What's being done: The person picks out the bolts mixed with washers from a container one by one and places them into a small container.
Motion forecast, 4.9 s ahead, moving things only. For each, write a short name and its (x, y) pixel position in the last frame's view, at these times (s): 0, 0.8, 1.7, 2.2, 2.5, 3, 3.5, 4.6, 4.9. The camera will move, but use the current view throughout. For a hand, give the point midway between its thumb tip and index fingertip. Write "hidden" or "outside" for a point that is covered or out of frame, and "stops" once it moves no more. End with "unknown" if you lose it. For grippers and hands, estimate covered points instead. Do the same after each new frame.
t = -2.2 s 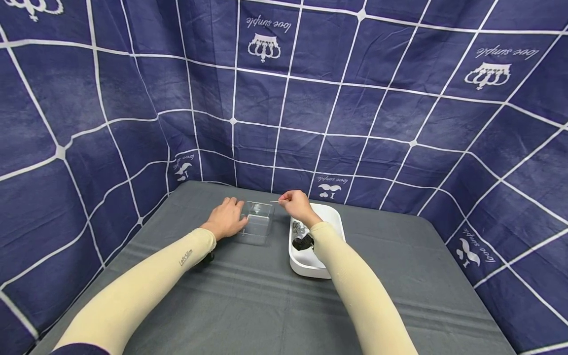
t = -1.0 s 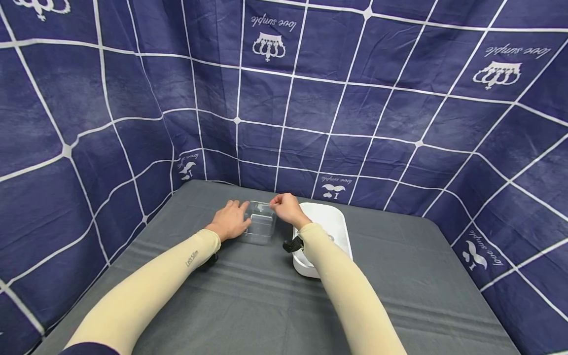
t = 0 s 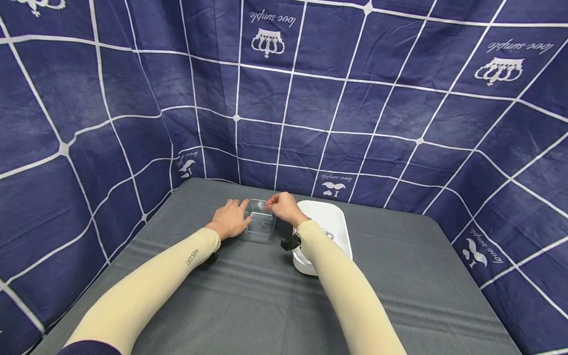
left hand: (244, 210) (243, 210) (246, 210) (252, 208) (260, 209) (273, 208) (287, 209) (297, 215) (297, 216)
right hand: (262, 209) (272, 207) (290, 210) (300, 211) (304, 213) (308, 214) stops

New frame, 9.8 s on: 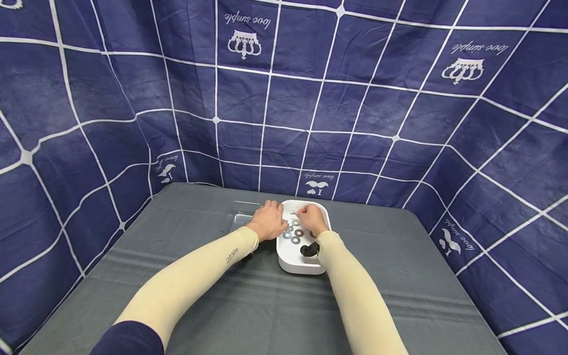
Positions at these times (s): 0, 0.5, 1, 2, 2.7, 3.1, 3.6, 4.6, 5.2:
small silver bolt: (294, 213) (292, 212) (290, 208) (281, 202) (270, 199) (265, 200) (261, 201) (255, 200) (252, 201)
left hand: (279, 217) (278, 219) (274, 218) (259, 213) (243, 211) (238, 212) (234, 212) (228, 212) (228, 213)
right hand: (294, 217) (293, 214) (290, 210) (281, 205) (270, 203) (265, 203) (260, 203) (255, 203) (252, 203)

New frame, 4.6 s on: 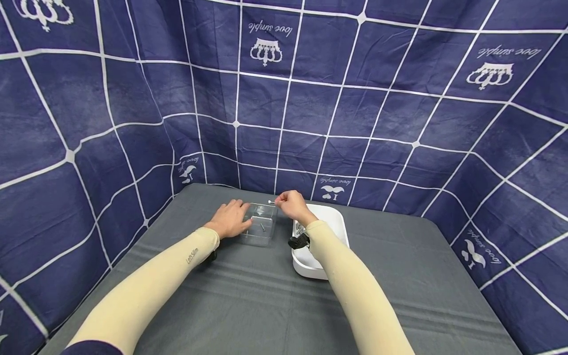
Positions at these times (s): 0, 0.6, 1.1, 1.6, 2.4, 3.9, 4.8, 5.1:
small silver bolt: (272, 202) (269, 204) (266, 205) (261, 206) (256, 226) hidden hidden hidden
right hand: (272, 205) (269, 205) (266, 207) (261, 208) (259, 208) (282, 209) (295, 214) (298, 216)

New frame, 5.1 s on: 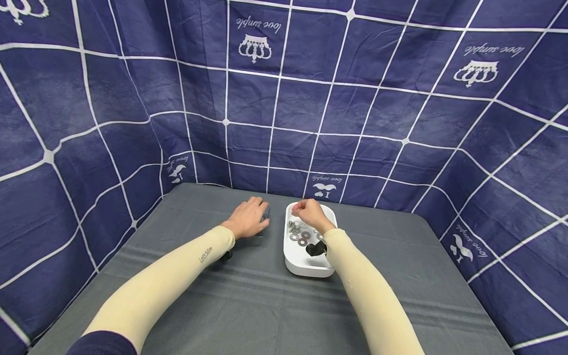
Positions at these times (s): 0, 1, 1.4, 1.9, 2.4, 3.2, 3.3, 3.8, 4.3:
left hand: (264, 214) (279, 219) (284, 219) stops
right hand: (290, 214) (299, 220) (301, 222) (300, 224) (298, 229) stops

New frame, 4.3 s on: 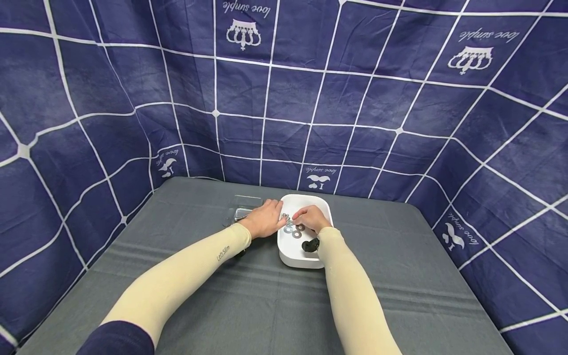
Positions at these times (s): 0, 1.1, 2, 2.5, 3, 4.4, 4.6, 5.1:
small silver bolt: hidden hidden (290, 220) (290, 217) (291, 211) (277, 200) (273, 199) (264, 198)
left hand: (280, 211) (279, 212) (279, 212) (279, 212) (279, 212) (247, 204) (242, 204) (232, 203)
right hand: (291, 224) (290, 224) (291, 223) (290, 221) (292, 215) (280, 201) (276, 200) (266, 199)

